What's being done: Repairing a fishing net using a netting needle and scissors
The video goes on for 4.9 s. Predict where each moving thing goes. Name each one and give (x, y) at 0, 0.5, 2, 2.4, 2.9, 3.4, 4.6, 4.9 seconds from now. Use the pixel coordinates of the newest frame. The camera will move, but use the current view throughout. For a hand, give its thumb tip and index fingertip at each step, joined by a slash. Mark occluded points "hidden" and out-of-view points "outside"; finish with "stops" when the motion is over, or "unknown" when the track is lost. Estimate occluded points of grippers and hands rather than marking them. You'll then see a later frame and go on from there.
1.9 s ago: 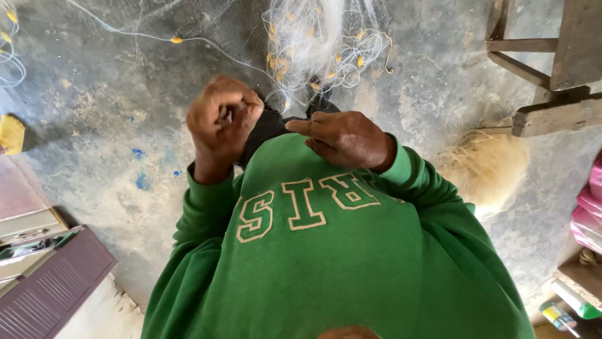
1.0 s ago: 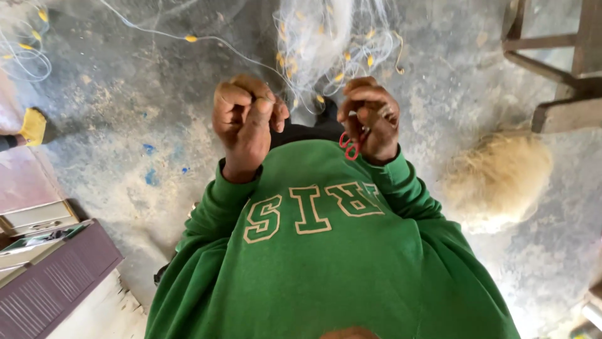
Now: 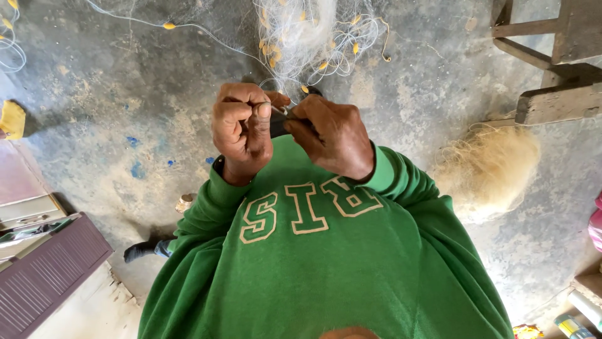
small red-handled scissors: (286, 113) (285, 106) (230, 115) (221, 109) (217, 102) (223, 69) (341, 55) (355, 45)
white fishing net with yellow floats: (301, 38) (301, 38) (239, 30) (242, 39) (238, 28) outside outside outside
left hand: (264, 106)/(255, 120) (266, 108)/(258, 123) (191, 105)/(184, 119) (202, 114)/(194, 128) (192, 104)/(188, 122) (153, 70)/(137, 61) outside outside
right hand: (290, 122)/(295, 118) (289, 112)/(288, 110) (234, 118)/(245, 125) (224, 114)/(243, 123) (221, 104)/(234, 116) (212, 74)/(223, 73) (340, 47)/(346, 52) (355, 41)/(360, 38)

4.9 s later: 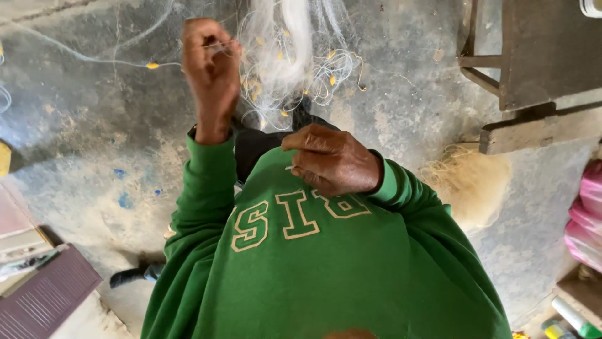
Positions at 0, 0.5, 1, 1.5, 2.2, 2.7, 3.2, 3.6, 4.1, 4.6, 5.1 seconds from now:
small red-handled scissors: (293, 169) (249, 169) (248, 166) (244, 176) (239, 191) (234, 190) (238, 189) (241, 188) (248, 187) (213, 183) (192, 180)
white fishing net with yellow floats: (284, 55) (259, 61) (252, 56) (260, 68) (254, 80) (258, 75) (244, 77) (239, 80) (237, 91) (249, 98) (240, 95)
left hand: (231, 43)/(225, 40) (238, 130)/(106, 79) (192, 100)/(71, 73) (214, 124)/(108, 99) (181, 134)/(58, 129) (163, 156)/(40, 118) (142, 161)/(13, 108) (143, 170)/(29, 122) (131, 213)/(51, 143) (136, 237)/(63, 180) (140, 251)/(72, 176)
right hand: (291, 168)/(298, 161) (245, 165)/(256, 169) (248, 162)/(257, 164) (232, 180)/(241, 182) (238, 190)/(241, 187) (232, 188)/(236, 186) (246, 186)/(253, 183) (237, 184)/(245, 182) (244, 199)/(246, 186) (211, 193)/(217, 181) (197, 186)/(200, 171)

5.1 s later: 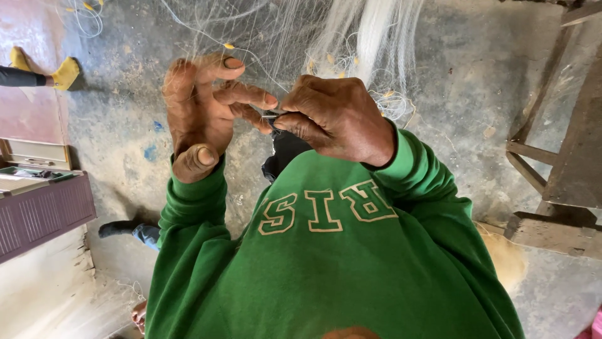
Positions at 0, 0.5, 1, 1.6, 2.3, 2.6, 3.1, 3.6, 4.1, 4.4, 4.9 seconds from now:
small red-handled scissors: (274, 116) (274, 101) (275, 97) (284, 116) (277, 112) (275, 112) (275, 110) (277, 115) (277, 115) (283, 116) (283, 121)
white fishing net with yellow floats: (357, 52) (353, 38) (356, 33) (337, 46) (338, 47) (338, 49) (341, 50) stops
left hand: (209, 155)/(197, 62) (219, 169)/(196, 67) (220, 167)/(202, 63) (165, 143)/(176, 41) (162, 156)/(173, 47) (165, 161)/(175, 50) (169, 162)/(184, 53) (168, 158)/(181, 49) (140, 146)/(174, 43) (120, 125)/(174, 34) (132, 116)/(183, 32)
right hand: (276, 123)/(283, 112) (277, 108)/(287, 100) (279, 101)/(287, 98) (280, 124)/(292, 117) (273, 114)/(282, 107) (273, 113)/(282, 106) (275, 113)/(278, 102) (283, 120)/(277, 104) (276, 119)/(287, 114) (283, 119)/(293, 116) (284, 126)/(290, 120)

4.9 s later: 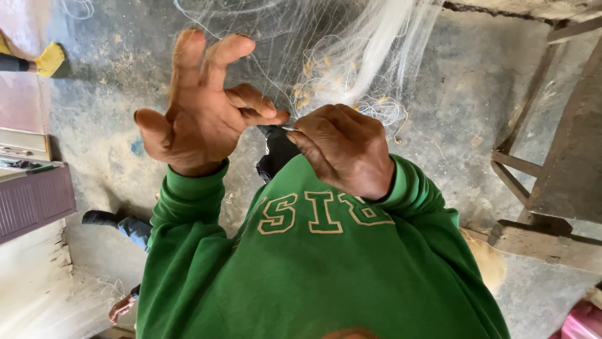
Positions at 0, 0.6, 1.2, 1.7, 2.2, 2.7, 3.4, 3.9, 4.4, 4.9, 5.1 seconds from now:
small red-handled scissors: (291, 129) (301, 157) (278, 141) (258, 109) (248, 99) (237, 90) (227, 79) (224, 69) (217, 62) (241, 60) (245, 65)
white fishing net with yellow floats: (357, 61) (346, 58) (336, 56) (328, 38) (326, 36) (328, 37) (323, 31) (323, 27) (324, 27) (322, 4) (324, 2)
left hand: (138, 118)/(196, 35) (258, 116)/(219, 31) (230, 84)/(200, 4) (221, 70)/outside (225, 74)/outside (202, 69)/outside (198, 62)/outside (201, 64)/outside (205, 62)/outside (203, 56)/outside (193, 53)/outside
right hand: (292, 134)/(298, 128) (303, 168)/(299, 162) (276, 137)/(274, 139) (264, 117)/(267, 108) (259, 107)/(254, 99) (244, 98)/(242, 87) (237, 83)/(235, 80) (234, 78)/(219, 58) (237, 76)/(215, 51) (244, 66)/(245, 58) (249, 73)/(254, 69)

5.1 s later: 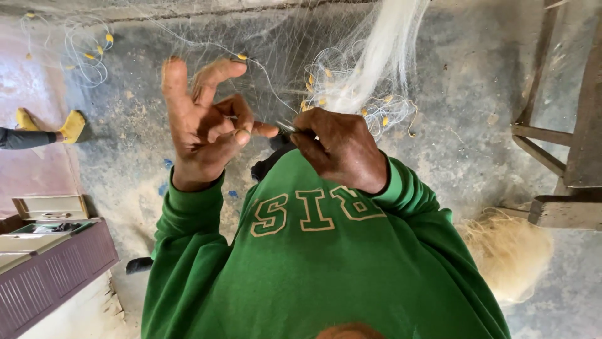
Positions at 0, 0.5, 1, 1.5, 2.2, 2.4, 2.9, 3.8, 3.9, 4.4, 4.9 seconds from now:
small red-handled scissors: (291, 129) (275, 135) (280, 144) (294, 145) (308, 154) (312, 151) (343, 165) (328, 147) (327, 143) (335, 146) (371, 183)
white fishing net with yellow floats: (362, 71) (359, 75) (349, 74) (327, 81) (334, 91) (333, 90) (345, 91) (361, 97) (358, 96) (355, 92) (378, 84)
left hand: (248, 132)/(177, 64) (229, 132)/(163, 57) (257, 116)/(214, 62) (263, 134)/(214, 81) (283, 139)/(271, 93) (286, 145)/(248, 93) (322, 148)/(301, 90) (322, 150)/(297, 98) (321, 146)/(296, 95) (315, 143)/(288, 88) (314, 139)/(285, 73)
right hand: (294, 134)/(299, 131) (280, 143)/(286, 139) (287, 149)/(290, 146) (300, 151)/(302, 151) (315, 158)/(317, 157) (318, 156)/(321, 159) (348, 171)/(353, 169) (339, 154)/(336, 153) (340, 151)/(331, 143) (354, 153)/(342, 164) (382, 179)/(374, 171)

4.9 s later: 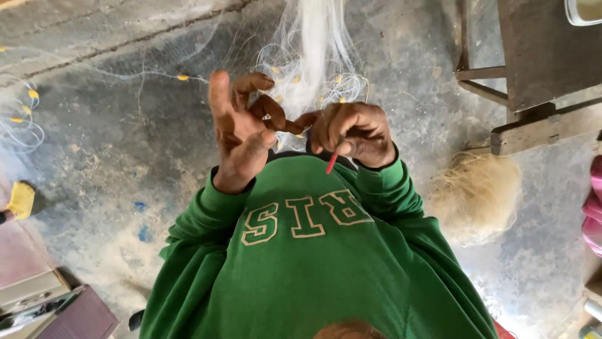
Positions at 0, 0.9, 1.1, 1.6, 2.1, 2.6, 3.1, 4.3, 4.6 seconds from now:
small red-handled scissors: (334, 157) (324, 172) (325, 172) (330, 165) (339, 160) (338, 155) (340, 141) (307, 101) (315, 100)
white fishing net with yellow floats: (312, 61) (328, 62) (330, 60) (323, 60) (322, 59) (314, 57) (308, 57) (328, 43) (330, 41)
left hand: (270, 132)/(219, 74) (242, 100)/(179, 66) (243, 106)/(175, 58) (254, 115)/(182, 79) (274, 124)/(216, 83) (237, 147)/(204, 91) (219, 153)/(235, 130) (245, 134)/(258, 128) (235, 132)/(253, 129)
right hand: (343, 150)/(334, 146) (324, 173)/(318, 170) (326, 173)/(318, 167) (334, 163)/(327, 159) (344, 153)/(338, 149) (344, 147)/(334, 148) (355, 125)/(344, 123) (268, 126)/(260, 113) (277, 121)/(286, 120)

